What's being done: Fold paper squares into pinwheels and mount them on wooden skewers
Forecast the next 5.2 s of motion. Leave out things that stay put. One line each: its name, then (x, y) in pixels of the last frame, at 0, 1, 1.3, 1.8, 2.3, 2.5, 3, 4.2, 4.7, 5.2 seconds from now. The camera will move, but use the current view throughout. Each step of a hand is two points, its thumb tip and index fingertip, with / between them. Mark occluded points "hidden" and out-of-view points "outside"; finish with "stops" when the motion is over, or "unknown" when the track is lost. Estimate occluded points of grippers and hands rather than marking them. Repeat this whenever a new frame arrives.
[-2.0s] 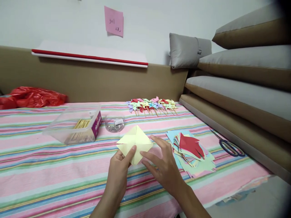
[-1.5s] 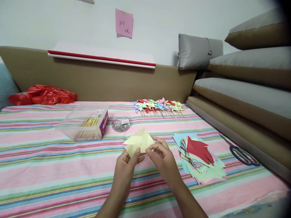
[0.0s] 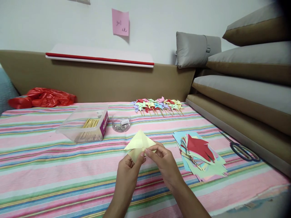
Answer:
yellow paper pinwheel: (140, 144) (145, 149) (146, 153) (147, 142) (144, 143) (141, 144) (136, 144) (140, 145) stops
left hand: (146, 152)/(146, 151) (147, 154)/(141, 140) (147, 157)/(144, 145) (147, 152)/(144, 142) (144, 150)/(142, 147) (140, 149)/(139, 148) (136, 146)/(136, 146) (141, 150)/(139, 154) (143, 152)/(140, 155) (143, 150)/(141, 155)
right hand: (147, 149)/(146, 152) (150, 152)/(144, 148) (149, 153)/(144, 148) (150, 144)/(146, 137) (146, 146)/(144, 138) (143, 147)/(141, 141) (158, 141)/(153, 141) (148, 151)/(147, 152) stops

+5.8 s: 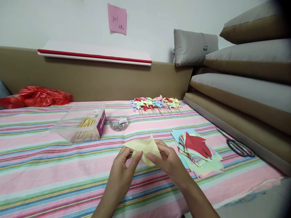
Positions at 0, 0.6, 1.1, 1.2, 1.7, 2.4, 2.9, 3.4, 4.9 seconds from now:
yellow paper pinwheel: (144, 150) (147, 151) (146, 145) (145, 146) (134, 143) (142, 144) (142, 144) (143, 145) (146, 150)
left hand: (142, 152)/(143, 156) (145, 154)/(142, 155) (146, 151)/(145, 149) (144, 150)/(144, 151) (132, 144)/(134, 145) (143, 149)/(144, 151) (142, 149)/(143, 146) (143, 150)/(143, 145) (144, 151)/(137, 163)
right hand: (149, 152)/(144, 148) (147, 154)/(143, 149) (146, 147)/(142, 141) (144, 148)/(141, 142) (159, 150)/(153, 140) (149, 150)/(149, 152) (149, 151)/(148, 156) (148, 149)/(148, 153) (148, 152)/(145, 150)

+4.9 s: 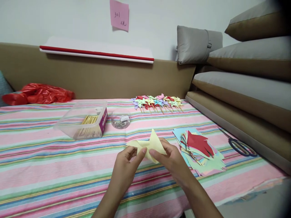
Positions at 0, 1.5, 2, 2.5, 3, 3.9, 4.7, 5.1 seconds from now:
yellow paper pinwheel: (148, 147) (142, 144) (138, 143) (144, 144) stops
left hand: (147, 148)/(139, 160) (142, 146)/(141, 142) (138, 142)/(138, 148) (145, 147)/(146, 148) (147, 149)/(146, 147) (146, 148)/(145, 150) (146, 148)/(144, 155) (147, 147)/(143, 157)
right hand: (151, 149)/(148, 147) (145, 145)/(142, 141) (154, 154)/(146, 150) (152, 147)/(150, 149) (149, 148)/(150, 151) (148, 147)/(148, 151) stops

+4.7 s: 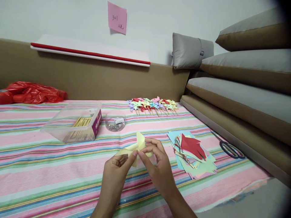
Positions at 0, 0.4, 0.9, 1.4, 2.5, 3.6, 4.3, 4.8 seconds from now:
yellow paper pinwheel: (137, 148) (136, 149) (138, 149) (137, 151) (113, 159) (108, 150) (123, 145) (126, 146)
left hand: (139, 153)/(137, 160) (140, 152)/(137, 162) (138, 153)/(133, 166) (137, 154)/(124, 167) (108, 162)/(109, 170) (107, 152)/(92, 165) (123, 145)/(123, 150) (126, 147)/(123, 155)
right hand: (141, 152)/(140, 156) (141, 153)/(141, 156) (141, 153)/(146, 148) (138, 154)/(136, 156) (109, 126)/(111, 124) (153, 149)/(153, 153) (153, 169)/(152, 154) (159, 156)/(155, 153)

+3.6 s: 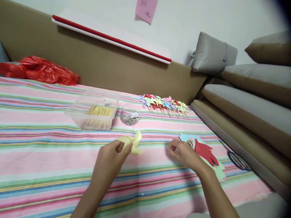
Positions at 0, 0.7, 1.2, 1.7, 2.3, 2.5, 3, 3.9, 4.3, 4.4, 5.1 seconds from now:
yellow paper pinwheel: (132, 143) (145, 140) (148, 141) (159, 149) (159, 153) (160, 152) (161, 151) (166, 150) (167, 150) (167, 150) (167, 154)
small metal pin: hidden hidden (174, 151) (163, 157) (162, 156) (162, 157) (163, 157) (165, 154) hidden hidden hidden
left hand: (130, 144)/(117, 155) (147, 140)/(144, 145) (150, 142)/(145, 150) (160, 151)/(148, 163) (161, 153)/(159, 160) (163, 153)/(160, 162) (165, 155)/(163, 156) (165, 157)/(165, 151) (164, 157)/(165, 154) (164, 157)/(165, 154) (160, 159)/(166, 155)
right hand: (170, 148)/(170, 152) (167, 167)/(166, 152) (177, 156)/(172, 152) (166, 157)/(165, 159) (167, 157)/(162, 159) (167, 158)/(163, 159) (167, 158)/(162, 158) (168, 155)/(169, 156) (168, 155)/(166, 151) (168, 155)/(165, 152) (169, 156)/(168, 156)

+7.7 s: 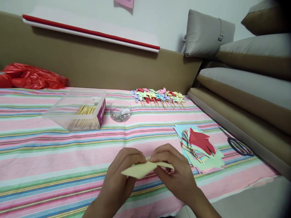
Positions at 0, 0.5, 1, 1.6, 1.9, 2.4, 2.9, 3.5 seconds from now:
yellow paper pinwheel: (146, 168) (140, 147) (138, 131) (142, 131) (142, 130) (164, 130) (153, 153) (152, 154)
small metal pin: (148, 159) hidden hidden hidden hidden hidden (151, 138) (152, 138)
wooden skewer: hidden hidden hidden hidden (91, 86) (142, 117) (144, 134) (146, 138)
left hand: (139, 166)/(147, 164) (136, 150)/(139, 148) (89, 102)/(88, 103) (90, 113)/(87, 111) (94, 94)/(90, 94) (139, 124)/(142, 129) (141, 138)/(143, 133) (144, 143)/(143, 137)
right hand: (155, 163)/(150, 162) (143, 147)/(143, 150) (139, 131)/(138, 133) (143, 131)/(142, 136) (142, 130)/(141, 133) (166, 129)/(160, 128) (162, 144)/(155, 141) (161, 145)/(157, 140)

